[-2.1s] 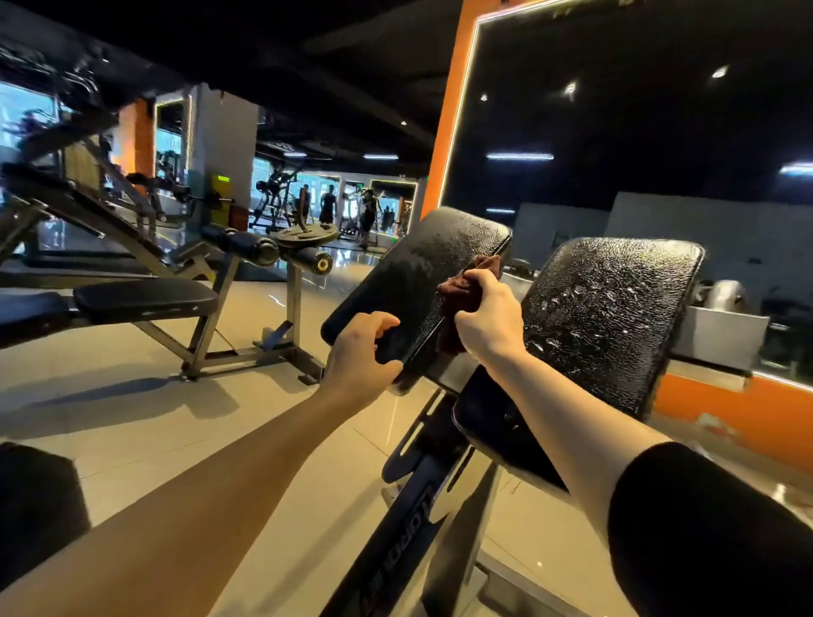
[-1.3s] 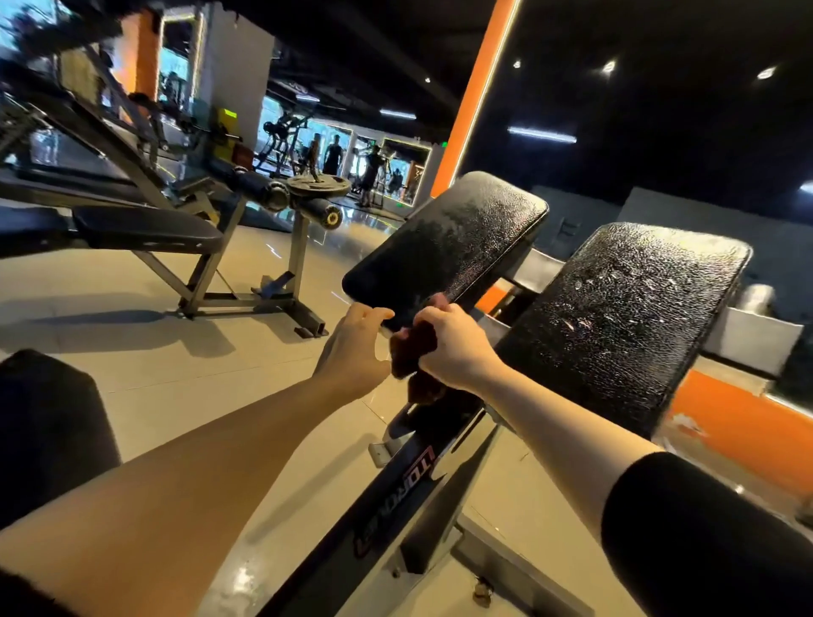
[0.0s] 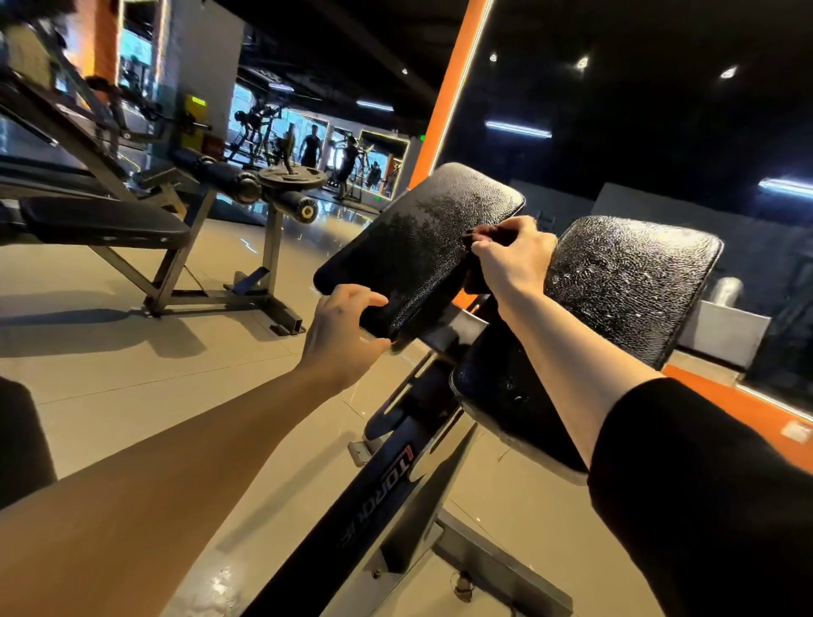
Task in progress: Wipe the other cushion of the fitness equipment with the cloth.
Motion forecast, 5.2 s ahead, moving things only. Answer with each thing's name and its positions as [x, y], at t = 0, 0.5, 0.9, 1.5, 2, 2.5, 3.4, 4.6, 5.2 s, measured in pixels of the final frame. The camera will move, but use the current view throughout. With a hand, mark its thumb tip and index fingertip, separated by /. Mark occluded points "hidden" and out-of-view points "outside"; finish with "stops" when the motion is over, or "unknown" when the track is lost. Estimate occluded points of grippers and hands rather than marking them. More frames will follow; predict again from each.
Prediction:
dark reddish-brown cloth: [490, 244] [398, 321] [393, 320] [380, 316] [391, 302] [465, 254] [405, 277] [369, 340] [538, 317]
left hand: [387, 340]/[384, 299] [370, 356]/[365, 309] [365, 360]/[360, 306] [341, 360]/[345, 298] [343, 335]/[352, 300] [358, 336]/[364, 301] [356, 350]/[358, 297] [355, 336]/[354, 294] [530, 379]/[519, 333]
right hand: [480, 244]/[495, 231] [387, 343]/[386, 301] [386, 339]/[377, 306] [379, 336]/[366, 303] [400, 313]/[390, 278] [465, 273]/[470, 229] [418, 281]/[416, 253] [375, 349]/[352, 308] [527, 330]/[526, 280]

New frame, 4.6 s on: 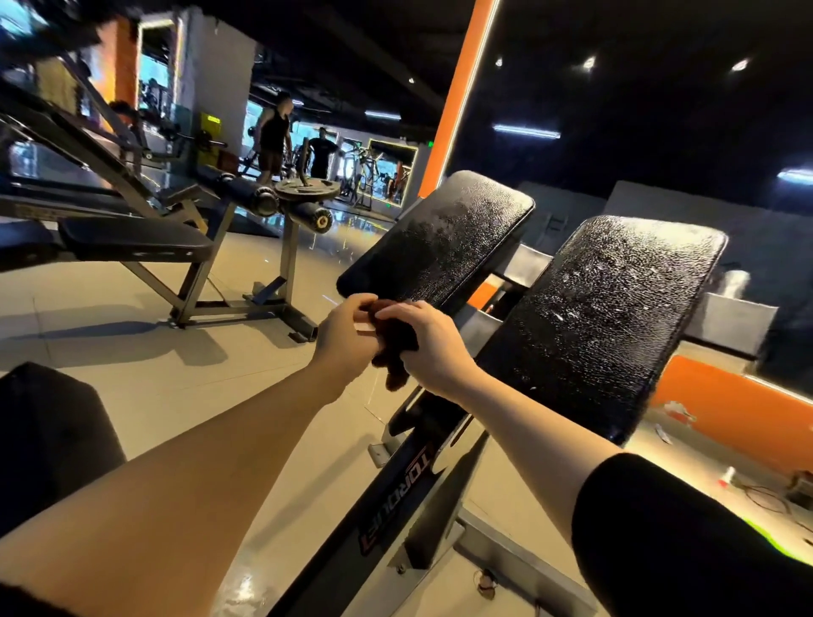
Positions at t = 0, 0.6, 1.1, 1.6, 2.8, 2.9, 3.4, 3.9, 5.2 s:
dark reddish-brown cloth: [393, 338] [551, 313] [535, 335] [522, 323] [591, 220] [520, 263] [629, 253] [595, 274] [480, 395]
left hand: [379, 336]/[377, 297] [545, 371]/[534, 328] [552, 371]/[526, 327] [550, 364]/[515, 332] [557, 359]/[524, 318] [555, 358]/[528, 319] [572, 362]/[557, 320] [514, 390]/[496, 347] [468, 407]/[465, 358]
right hand: [398, 347]/[376, 309] [541, 325]/[538, 279] [539, 359]/[514, 335] [530, 339]/[506, 320] [585, 234]/[568, 218] [526, 277]/[506, 264] [635, 259]/[615, 234] [593, 294]/[574, 264] [496, 422]/[463, 409]

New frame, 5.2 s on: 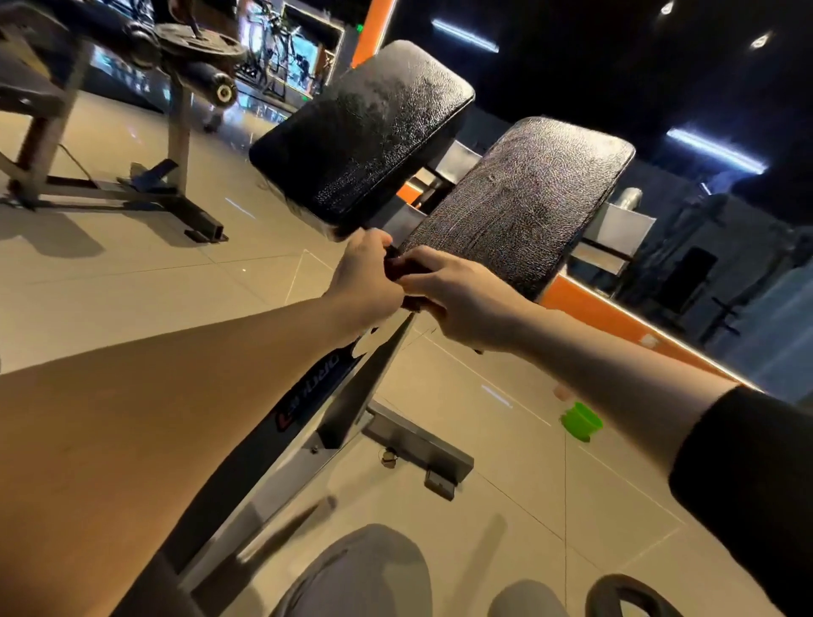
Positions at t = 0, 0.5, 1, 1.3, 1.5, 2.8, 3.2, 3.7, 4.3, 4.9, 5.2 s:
dark reddish-brown cloth: [406, 275] [450, 297] [445, 278] [495, 152] [413, 207] [457, 241] [379, 190] [478, 229] [480, 224] [582, 186] [614, 279]
left hand: [393, 288]/[394, 241] [423, 306]/[429, 249] [417, 288]/[424, 239] [402, 287]/[418, 243] [385, 272]/[389, 226] [463, 234]/[453, 221] [350, 164]/[340, 153] [489, 243]/[473, 228] [491, 227]/[475, 209] [592, 198]/[583, 168] [655, 235]/[619, 222]
right hand: [419, 301]/[388, 288] [458, 324]/[426, 305] [460, 303]/[431, 284] [498, 167]/[482, 141] [421, 227]/[397, 213] [452, 241]/[435, 207] [515, 196]/[518, 176] [579, 229]/[592, 191] [573, 249]/[589, 196] [617, 229]/[617, 195] [616, 272]/[643, 229]

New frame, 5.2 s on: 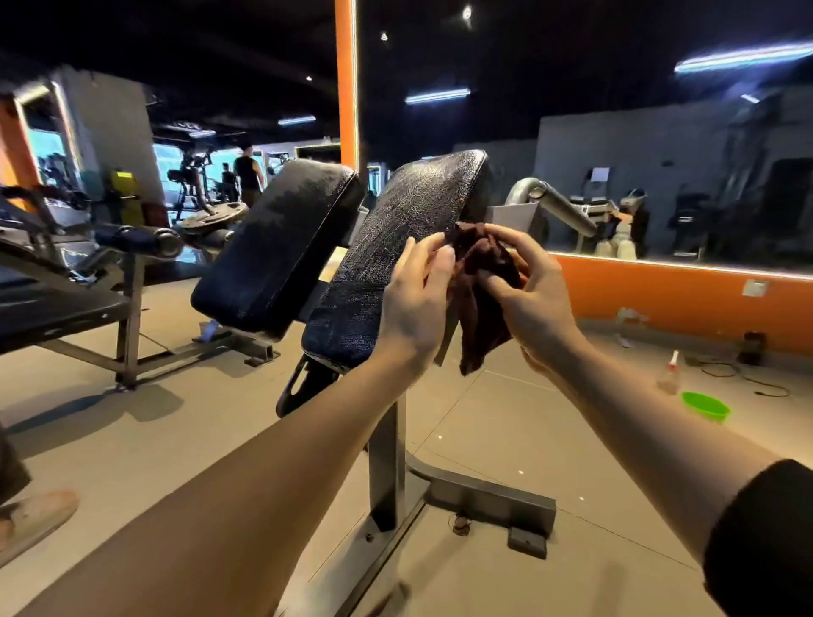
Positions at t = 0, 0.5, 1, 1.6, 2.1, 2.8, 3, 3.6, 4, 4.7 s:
dark reddish-brown cloth: [483, 286] [487, 231] [467, 262] [420, 409] [407, 374] [412, 269] [359, 326] [309, 334] [305, 299] [371, 272]
left hand: [459, 241]/[454, 235] [387, 326]/[394, 303] [389, 328]/[396, 304] [388, 339]/[391, 297] [358, 384]/[360, 335] [338, 381]/[336, 335] [328, 371]/[317, 324] [316, 340]/[293, 273] [295, 296]/[283, 263] [378, 307]/[383, 272]
right hand: [482, 278]/[482, 230] [498, 221]/[500, 185] [474, 254]/[464, 224] [421, 386]/[404, 357] [407, 373]/[403, 332] [418, 279]/[405, 222] [374, 347]/[353, 305] [310, 281]/[318, 277] [405, 281]/[415, 246] [411, 289]/[424, 248]

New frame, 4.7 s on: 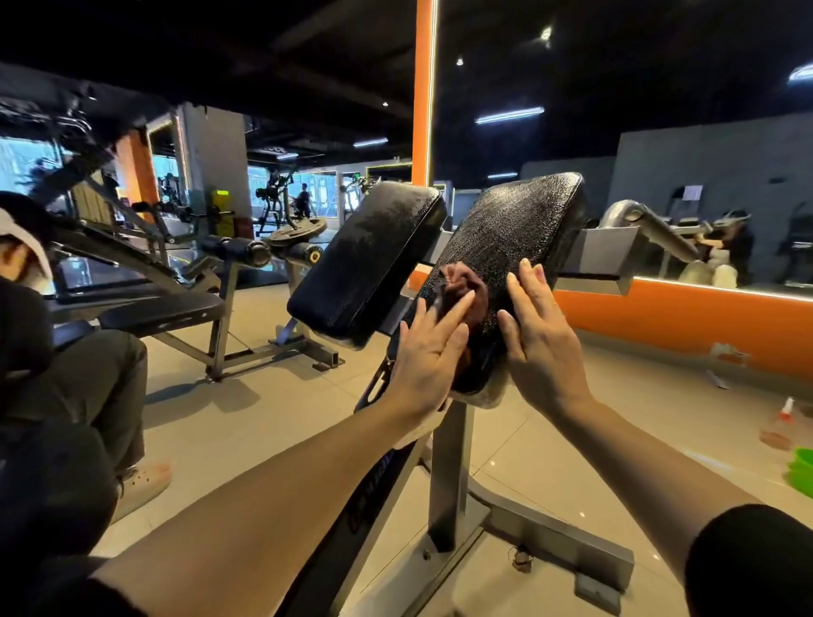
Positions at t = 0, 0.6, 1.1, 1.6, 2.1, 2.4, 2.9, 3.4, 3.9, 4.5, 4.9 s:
dark reddish-brown cloth: [462, 290] [424, 281] [456, 253] [500, 230] [535, 192] [536, 179] [508, 179] [548, 162] [472, 191] [493, 197] [463, 220]
left hand: [468, 323]/[473, 290] [432, 297]/[433, 273] [472, 272]/[468, 248] [508, 254]/[511, 230] [538, 212]/[542, 186] [543, 201]/[545, 178] [503, 202]/[515, 179] [537, 180]/[553, 161] [468, 213]/[478, 189] [492, 226]/[504, 200] [454, 251]/[468, 226]
right hand: [501, 309]/[514, 268] [507, 306]/[517, 268] [530, 274]/[540, 244] [545, 244]/[554, 221] [561, 228]/[564, 192] [579, 209]/[575, 191] [581, 207]/[579, 199] [580, 203]/[578, 191] [573, 208]/[574, 186] [562, 237]/[571, 204] [556, 252]/[565, 219]

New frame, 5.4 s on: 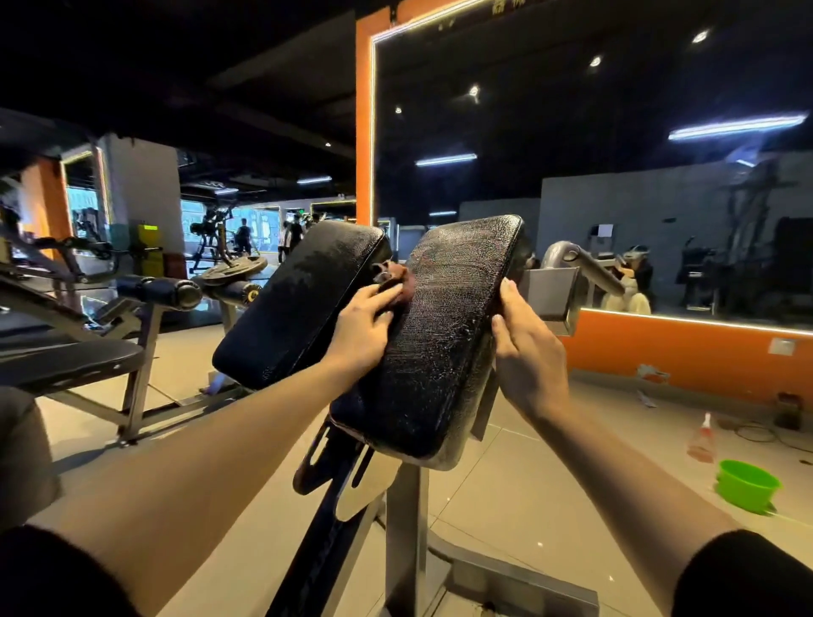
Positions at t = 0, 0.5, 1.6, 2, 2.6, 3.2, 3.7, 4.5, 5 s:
dark reddish-brown cloth: [394, 280] [455, 288] [446, 338] [333, 355] [378, 370] [457, 360] [455, 269] [416, 315] [376, 353]
left hand: [387, 313]/[399, 287] [438, 326]/[456, 291] [437, 390]/[450, 354] [335, 377]/[341, 354] [379, 414]/[386, 377] [436, 337]/[458, 323] [409, 381]/[398, 353] [376, 331]/[386, 318] [345, 373]/[343, 352]
right hand: [497, 310]/[507, 275] [490, 356]/[488, 315] [463, 406]/[467, 358] [459, 410]/[468, 360] [459, 416]/[464, 363] [450, 364]/[458, 303] [441, 286]/[445, 255] [432, 326]/[420, 314] [369, 388]/[357, 379]

